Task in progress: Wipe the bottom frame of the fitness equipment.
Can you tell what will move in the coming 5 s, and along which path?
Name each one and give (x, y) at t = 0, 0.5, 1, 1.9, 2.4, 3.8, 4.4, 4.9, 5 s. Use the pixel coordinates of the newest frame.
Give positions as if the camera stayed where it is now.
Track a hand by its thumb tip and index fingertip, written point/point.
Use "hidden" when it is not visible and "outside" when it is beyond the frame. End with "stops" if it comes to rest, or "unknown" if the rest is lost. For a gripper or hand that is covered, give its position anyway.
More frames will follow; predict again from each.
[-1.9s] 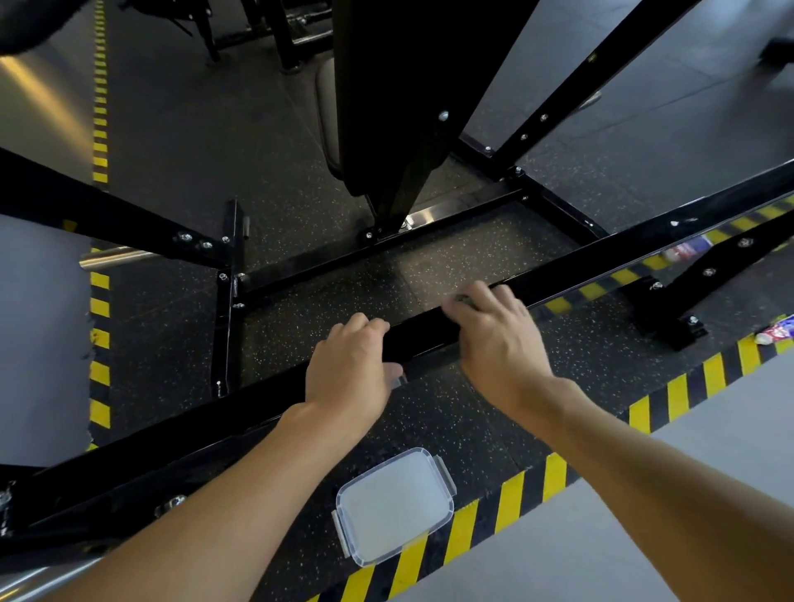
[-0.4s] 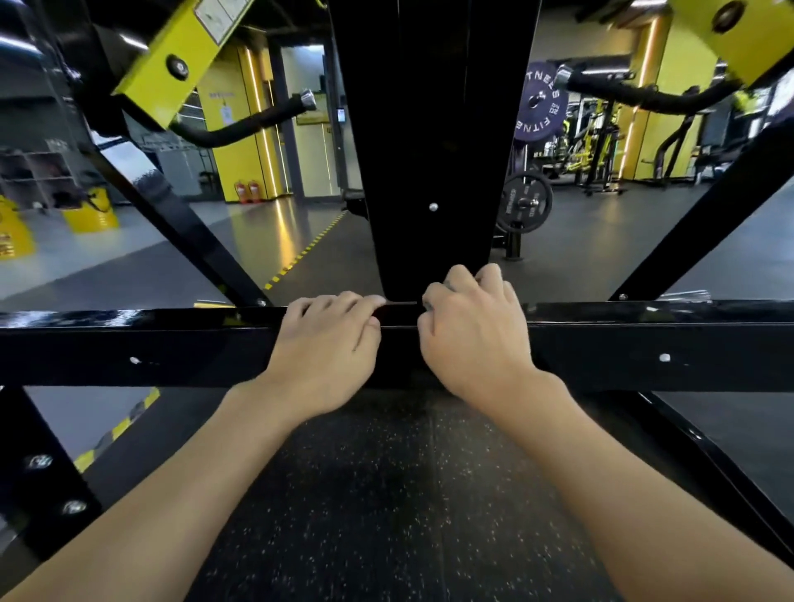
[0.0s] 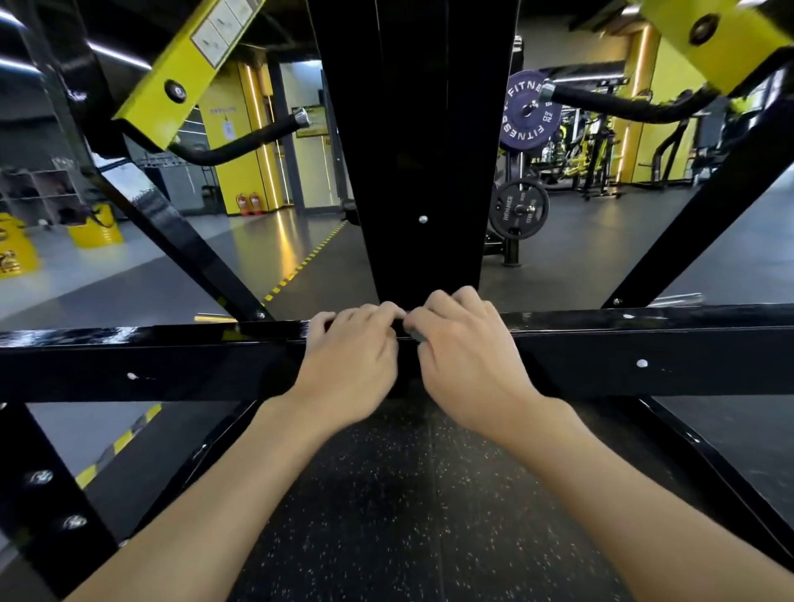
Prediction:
small blue-gray cleaning cloth: (416, 333) (458, 329) (500, 326) (532, 315) hidden (782, 335) (693, 267) (584, 309) (597, 306)
left hand: (387, 327)/(408, 316) (388, 326)/(407, 309) (460, 321)/(462, 317) (499, 332)/(497, 320) (548, 319)/(547, 313) (608, 261)/(643, 258) (697, 261)/(685, 260) (542, 320)/(561, 283) (536, 322)/(563, 287)
right hand: (427, 330)/(418, 331) (474, 312)/(478, 320) (514, 323)/(498, 320) (537, 313)/(528, 304) (637, 307)/(617, 307) outside/(767, 295) (659, 290)/(700, 271) (575, 313)/(565, 304) (606, 309)/(595, 308)

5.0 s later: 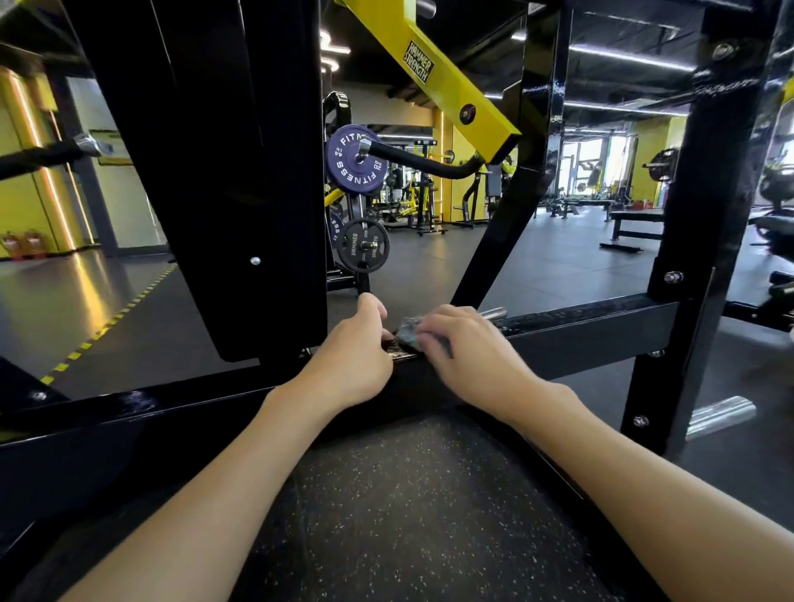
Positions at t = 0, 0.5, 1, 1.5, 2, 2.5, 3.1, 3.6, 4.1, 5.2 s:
small blue-gray cleaning cloth: (417, 333) (446, 337) (471, 324) (474, 321) (523, 317) (516, 318) (531, 315) (543, 312) hidden (622, 294)
left hand: (367, 355)/(387, 319) (370, 354)/(397, 326) (435, 337)/(435, 320) (464, 340)/(457, 320) (504, 336)/(482, 324) (505, 334)/(483, 322) (504, 335)/(484, 326) (527, 329)/(520, 325) (539, 318)/(530, 327) (563, 321)/(548, 323)
right hand: (423, 334)/(416, 335) (436, 325)/(431, 337) (488, 324)/(469, 318) (471, 311)/(481, 323) (534, 307)/(530, 309) (515, 306)/(509, 313) (518, 296)/(527, 311) (547, 307)/(544, 311) (547, 301)/(552, 314) (628, 290)/(632, 294)

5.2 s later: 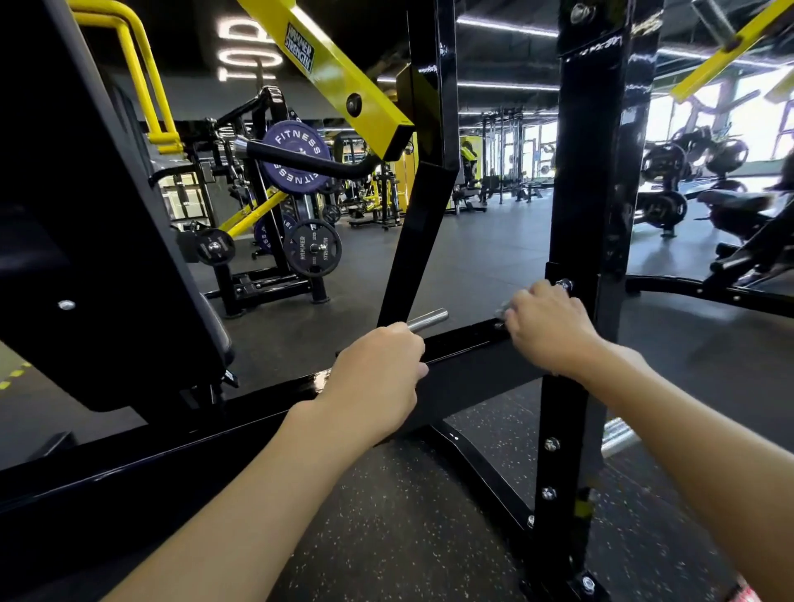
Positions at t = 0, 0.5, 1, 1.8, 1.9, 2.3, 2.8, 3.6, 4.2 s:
small blue-gray cleaning cloth: (506, 312) (446, 330) (520, 309) (502, 326) (500, 328) (489, 338) (545, 347) (550, 347) (519, 363)
left hand: (420, 359)/(410, 359) (424, 361)/(411, 332) (462, 356)/(457, 342) (469, 360)/(465, 335) (469, 363)/(464, 335) (476, 368)/(470, 332) (478, 364)/(475, 333) (448, 371)/(455, 341) (422, 369)/(448, 329)
right hand: (509, 308)/(519, 310) (425, 327)/(437, 335) (520, 307)/(525, 305) (543, 315)/(539, 304) (553, 318)/(548, 303) (507, 345)/(486, 319) (528, 358)/(552, 332) (545, 352)/(551, 338) (504, 376)/(508, 356)

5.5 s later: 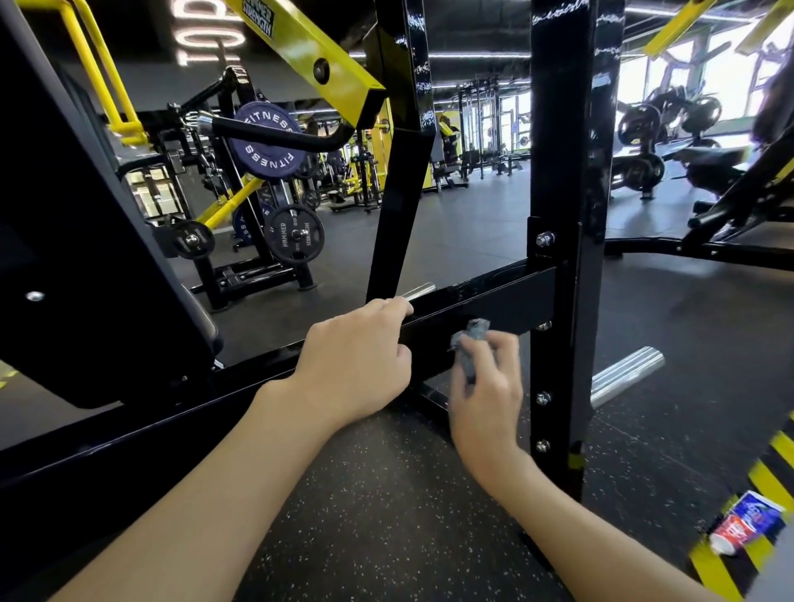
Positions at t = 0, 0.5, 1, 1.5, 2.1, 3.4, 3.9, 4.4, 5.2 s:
small blue-gray cleaning cloth: (470, 346) (473, 317) (458, 349) (443, 390) (396, 401) (380, 396) (358, 381) (351, 401) (261, 419)
left hand: (392, 333)/(409, 294) (383, 344)/(411, 294) (367, 347)/(393, 309) (376, 378)/(397, 339) (402, 389)/(396, 372) (351, 414)/(370, 383) (332, 405)/(339, 369) (327, 423)/(330, 391) (257, 438)/(245, 413)
right hand: (461, 357)/(459, 342) (463, 331)/(459, 312) (451, 365)/(447, 348) (432, 395)/(428, 379) (431, 393)/(390, 320) (384, 293)/(367, 300) (377, 295)/(352, 313) (307, 306)/(286, 324) (309, 314)/(284, 333)

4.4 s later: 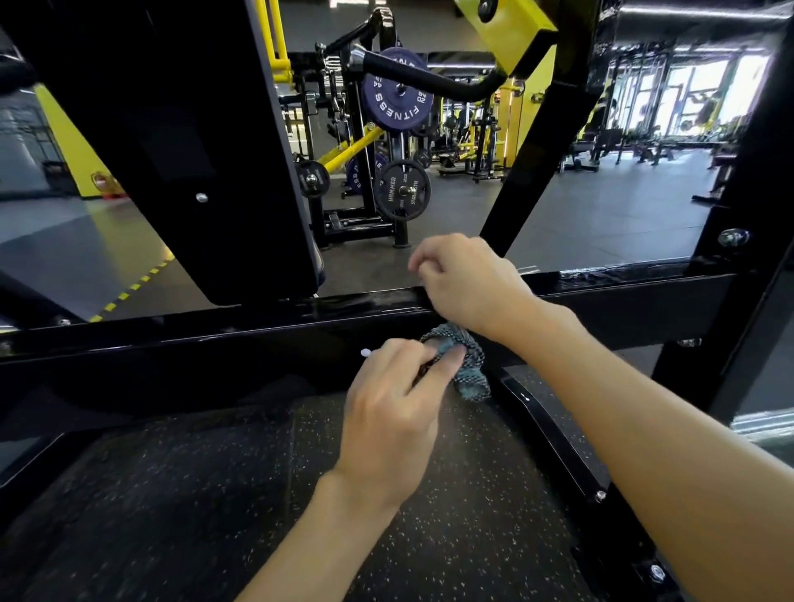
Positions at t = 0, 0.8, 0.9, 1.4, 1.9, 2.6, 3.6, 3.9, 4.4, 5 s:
small blue-gray cleaning cloth: (457, 359) (372, 350) (405, 355) (355, 369) (396, 354) (338, 385) (234, 387) (202, 406) (206, 408) (286, 360)
left hand: (427, 373)/(439, 344) (366, 367)/(359, 340) (390, 371)/(392, 341) (356, 380)/(348, 355) (381, 369)/(381, 344) (327, 395)/(325, 372) (237, 395)/(230, 373) (193, 399)/(186, 377) (176, 423)/(205, 384) (268, 378)/(259, 323)
right hand: (433, 253)/(407, 267) (433, 262)/(403, 276) (416, 260)/(391, 273) (384, 267)/(370, 283) (381, 264)/(370, 280) (348, 268)/(323, 280) (296, 282)/(277, 295) (284, 253)/(260, 249) (221, 440)/(191, 377) (294, 269)/(287, 268)

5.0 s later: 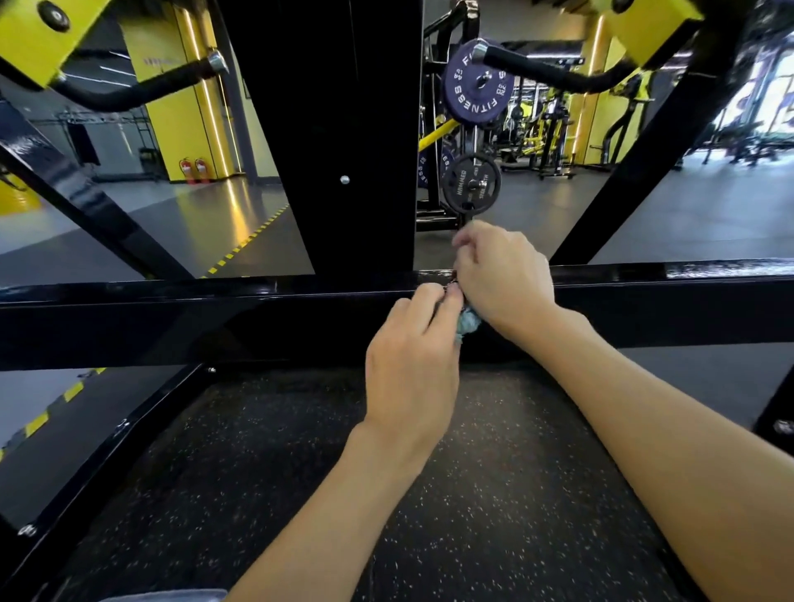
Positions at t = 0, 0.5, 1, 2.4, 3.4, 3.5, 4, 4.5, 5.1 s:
small blue-gray cleaning cloth: (464, 318) (396, 346) (415, 327) (345, 341) (255, 325) (300, 345) (220, 335) (206, 332) (234, 328)
left hand: (444, 332)/(445, 283) (380, 365)/(378, 324) (401, 340)/(388, 306) (344, 356)/(327, 329) (262, 340)/(239, 318) (293, 362)/(274, 332) (226, 349)/(202, 325) (213, 349)/(191, 324) (233, 357)/(228, 326)
right hand: (468, 241)/(454, 240) (461, 250)/(439, 254) (433, 245)/(407, 244) (343, 259)/(320, 271) (292, 262)/(275, 272) (291, 264)/(273, 276) (289, 258)/(274, 264) (244, 262)/(245, 275) (244, 261)/(252, 273)

